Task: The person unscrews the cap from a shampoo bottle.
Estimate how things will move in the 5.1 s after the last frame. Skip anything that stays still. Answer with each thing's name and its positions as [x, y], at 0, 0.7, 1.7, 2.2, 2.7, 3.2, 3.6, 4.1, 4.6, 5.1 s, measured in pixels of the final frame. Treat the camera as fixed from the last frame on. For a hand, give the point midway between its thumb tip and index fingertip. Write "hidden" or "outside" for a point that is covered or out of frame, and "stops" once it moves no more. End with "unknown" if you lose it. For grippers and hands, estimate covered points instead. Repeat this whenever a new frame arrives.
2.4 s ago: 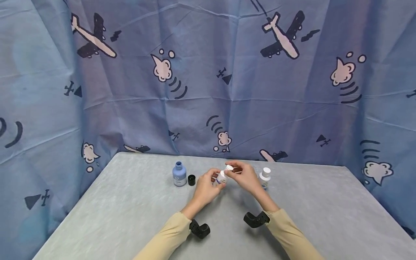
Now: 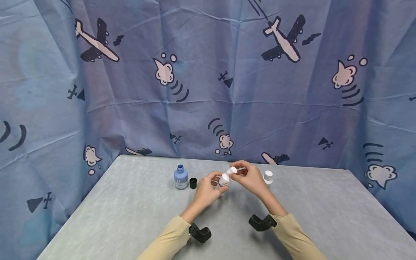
small white screw cap: [233, 170] [235, 171] [235, 176] [236, 179] [235, 186] stops
left hand: [233, 181] [230, 179] [228, 178] [225, 180] [225, 182] [227, 186] [235, 192] [247, 198] [262, 195] [264, 183]
right hand: [237, 170] [240, 171] [241, 176] [241, 180] [241, 186] [243, 184] [249, 186] [264, 191] [282, 187] [284, 180]

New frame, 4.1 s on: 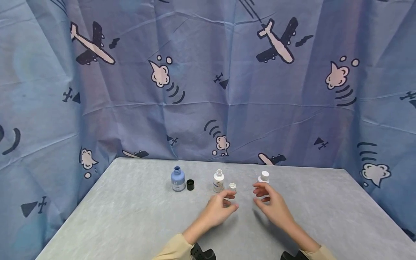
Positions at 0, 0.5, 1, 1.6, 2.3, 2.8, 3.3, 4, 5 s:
left hand: [244, 198] [259, 195] [261, 183] [265, 178] [269, 182] stops
right hand: [260, 191] [278, 187] [280, 180] [282, 172] [277, 172] [277, 172] [273, 172] [269, 172] [270, 172]

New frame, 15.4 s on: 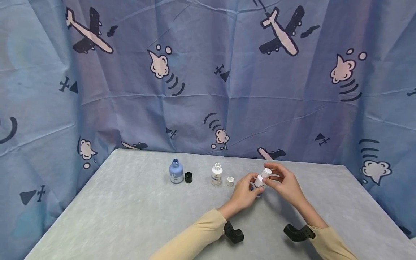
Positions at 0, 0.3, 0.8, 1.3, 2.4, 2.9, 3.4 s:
white screw cap of blue-label bottle: [266, 172] [267, 173] [267, 173] [268, 173] [270, 172] [272, 173] [275, 177]
right hand: [270, 171] [272, 171] [272, 171] [271, 171] [272, 170] [277, 171] [277, 175]

